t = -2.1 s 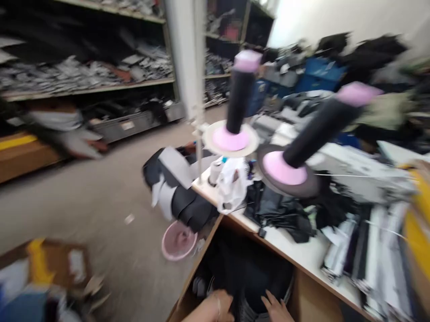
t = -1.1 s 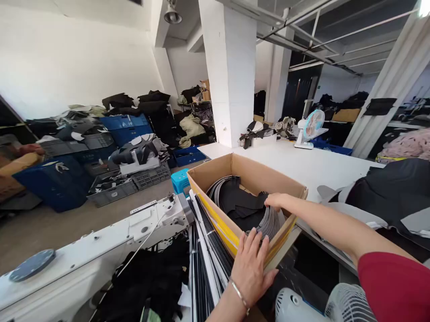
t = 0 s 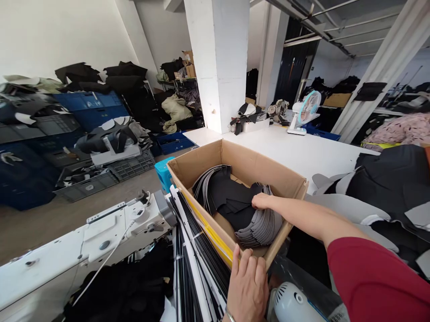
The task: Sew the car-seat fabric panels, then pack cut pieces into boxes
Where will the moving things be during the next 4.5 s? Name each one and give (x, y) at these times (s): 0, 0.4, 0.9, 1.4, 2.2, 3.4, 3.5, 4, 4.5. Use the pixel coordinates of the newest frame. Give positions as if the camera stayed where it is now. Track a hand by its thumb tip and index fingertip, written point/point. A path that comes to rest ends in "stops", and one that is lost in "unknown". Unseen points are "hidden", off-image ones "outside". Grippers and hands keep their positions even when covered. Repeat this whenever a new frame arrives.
right hand: (261, 208)/(257, 210) (258, 204)/(254, 206) (261, 212)/(257, 209) (260, 212)/(256, 209) (263, 218)/(254, 210) (264, 220)/(252, 210) (265, 219)/(253, 210) (272, 216)/(252, 215) (268, 216)/(253, 215)

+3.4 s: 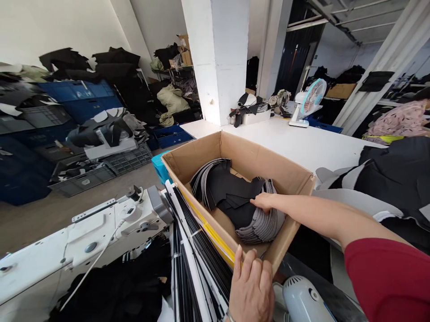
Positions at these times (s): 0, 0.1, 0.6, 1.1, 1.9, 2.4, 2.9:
right hand: (266, 216)/(253, 206) (267, 215)/(254, 206) (275, 213)/(253, 210) (270, 212)/(254, 211) (275, 212)/(253, 206) (273, 211)/(253, 209) (276, 215)/(259, 214)

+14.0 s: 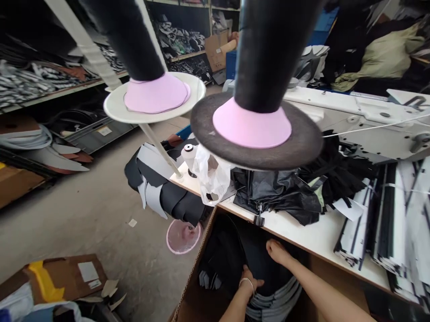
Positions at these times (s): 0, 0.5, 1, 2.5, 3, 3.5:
stack of black and grey curved fabric panels: (262, 268) (261, 259) (257, 265) hidden hidden hidden
left hand: (263, 283)/(247, 264) (265, 286)/(246, 266) (240, 242)/(234, 241) unknown
right hand: (270, 248)/(266, 248) (248, 226)/(252, 227) (246, 239)/(250, 229) outside/(398, 296) outside unknown

